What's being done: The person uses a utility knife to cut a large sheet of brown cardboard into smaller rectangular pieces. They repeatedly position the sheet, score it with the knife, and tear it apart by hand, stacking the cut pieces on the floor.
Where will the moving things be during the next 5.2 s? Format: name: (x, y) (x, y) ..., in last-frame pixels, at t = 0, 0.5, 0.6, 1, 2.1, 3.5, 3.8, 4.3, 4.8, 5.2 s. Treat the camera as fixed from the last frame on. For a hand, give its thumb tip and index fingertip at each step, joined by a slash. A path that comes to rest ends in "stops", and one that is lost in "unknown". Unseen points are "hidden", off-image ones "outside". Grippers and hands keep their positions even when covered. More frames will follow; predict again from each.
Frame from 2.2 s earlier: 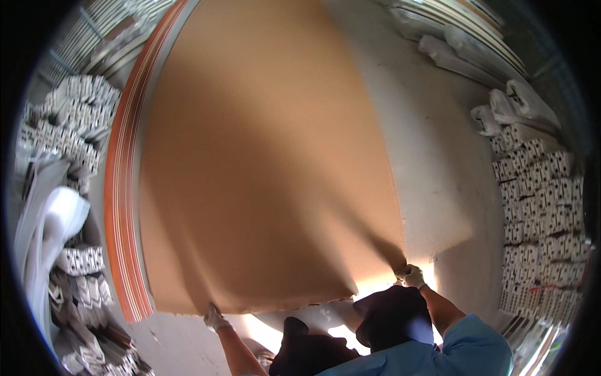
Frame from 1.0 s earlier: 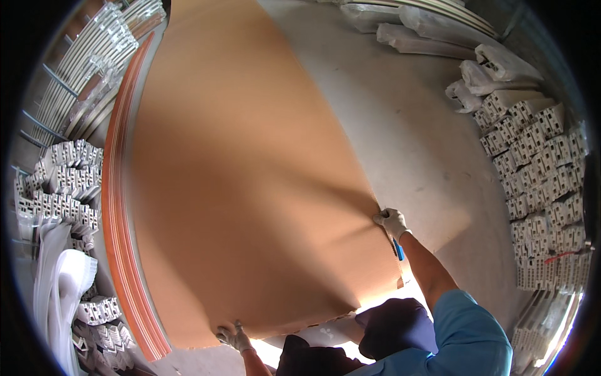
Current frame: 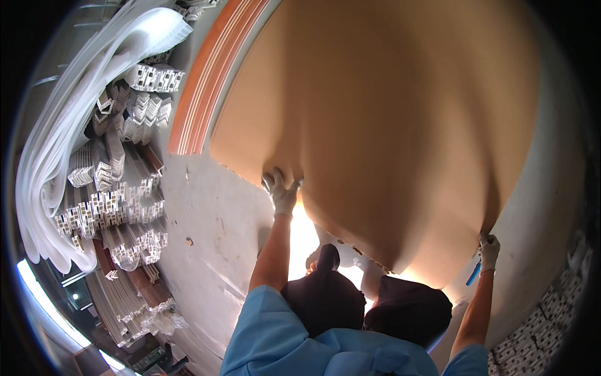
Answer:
blue utility knife: (474, 273) (473, 272) (474, 272) (482, 265) (465, 267) (454, 282) (449, 279) (455, 275) (459, 278) (468, 276)
large brown cardboard sheet: (385, 118) (389, 110) (385, 105) (389, 90) (416, 95) (444, 118) (442, 116) (433, 121) (437, 99) (421, 83)
right hand: (482, 233)/(484, 241) (480, 233)/(482, 242) (481, 232)/(483, 240) (487, 226)/(489, 233) (479, 227)/(483, 228) (477, 241)/(477, 237) (476, 235)/(473, 238) (476, 234)/(474, 235) (476, 237)/(475, 238) (474, 234)/(474, 241)

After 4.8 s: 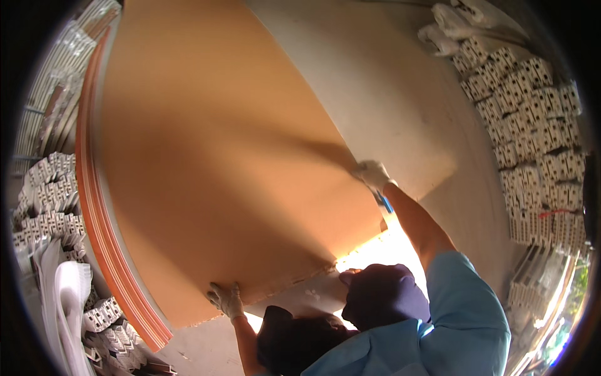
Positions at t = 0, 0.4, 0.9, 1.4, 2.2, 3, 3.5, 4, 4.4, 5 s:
blue utility knife: (385, 203) (393, 191) (401, 177) (406, 175) hidden outside outside hidden hidden hidden
large brown cardboard sheet: (221, 155) (208, 157) (205, 168) (210, 50) stops
left hand: (237, 284)/(210, 283) (243, 284)/(214, 282) (246, 281)/(220, 277) (256, 295)/(226, 280) (211, 366)/(223, 365) (167, 317)/(233, 330) unknown
right hand: (354, 172)/(356, 172) (355, 170)/(364, 172) (359, 166)/(370, 167) (369, 174)/(379, 167) (168, 2)/(193, 30) (84, 24)/(89, 19) outside unknown

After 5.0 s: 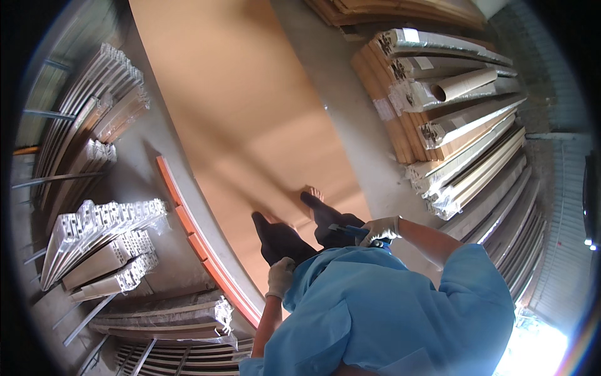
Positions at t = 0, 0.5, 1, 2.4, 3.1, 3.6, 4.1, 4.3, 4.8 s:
blue utility knife: (357, 232) (338, 160) (334, 100) (324, 105) (297, 122) (285, 115) (208, 163) (204, 170) (206, 169)
left hand: (296, 269)/(296, 265) (217, 223)/(218, 222) (188, 182)/(184, 187) (192, 185)/(184, 187) (203, 179)/(195, 179) stops
right hand: (361, 250)/(359, 248) (333, 169)/(339, 176) (328, 103)/(332, 108) (323, 109)/(327, 108) (293, 129)/(297, 122) (285, 121)/(288, 120) (212, 163)/(209, 160) (207, 168)/(204, 166) (213, 165)/(211, 165)

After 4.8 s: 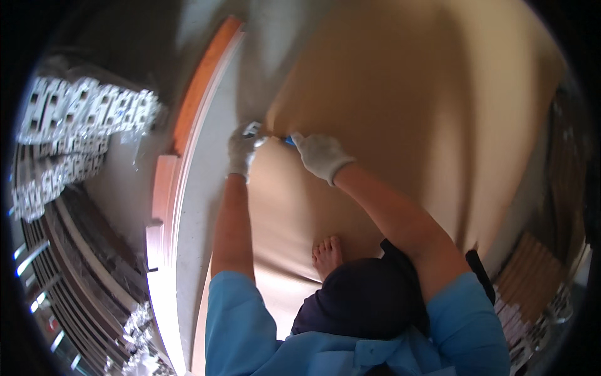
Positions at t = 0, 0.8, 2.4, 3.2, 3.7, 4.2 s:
blue utility knife: (289, 141) (412, 217) (489, 242) (552, 261) (535, 259) (541, 266)
large brown cardboard sheet: (404, 108) (404, 108) (424, 127) (439, 124) (444, 103) (448, 106)
left hand: (263, 137)/(256, 124) (360, 170)/(363, 148) (386, 202)/(391, 176) (379, 145)/(399, 133) (403, 178)/(396, 169) (440, 148)/(441, 155)
right hand: (309, 152)/(305, 144) (423, 232)/(419, 221) (480, 240)/(479, 249) (546, 256)/(543, 257) (534, 249)/(530, 256) (539, 263)/(534, 267)

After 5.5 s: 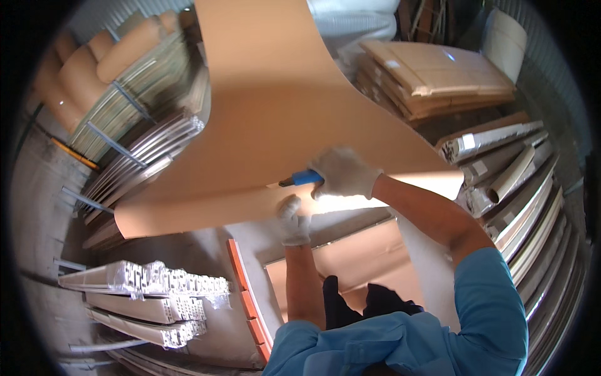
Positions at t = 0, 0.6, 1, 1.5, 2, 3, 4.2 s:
blue utility knife: (302, 178) (381, 279) (429, 332) (435, 371) outside outside hidden
large brown cardboard sheet: (277, 122) (342, 162) (351, 248) outside outside outside outside
left hand: (296, 199)/(290, 187) (336, 267)/(335, 257) (348, 332)/(341, 320) outside outside outside outside
right hand: (322, 194)/(320, 174) (398, 268)/(396, 262) (447, 308)/(433, 314) (451, 360)/(439, 348) outside outside unknown

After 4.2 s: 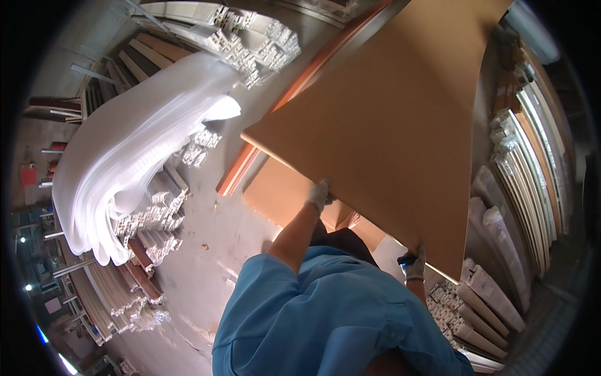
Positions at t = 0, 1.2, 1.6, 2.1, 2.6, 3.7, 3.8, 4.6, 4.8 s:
blue utility knife: (406, 259) (380, 301) (367, 275) (372, 267) (374, 270) (372, 266) stops
large brown cardboard sheet: (394, 132) (351, 184) (337, 175) (323, 187) (332, 184) (345, 196) stops
left hand: (331, 176)/(334, 183) (290, 220)/(293, 218) (281, 211)/(284, 210) (275, 207)/(274, 205) (278, 216)/(276, 218) (277, 209)/(276, 210) (278, 209)/(276, 210) (275, 208)/(273, 210) (273, 210)/(271, 212)
right hand: (424, 242)/(415, 248) (387, 291)/(379, 293) (366, 270)/(364, 274) (368, 264)/(369, 267) stops

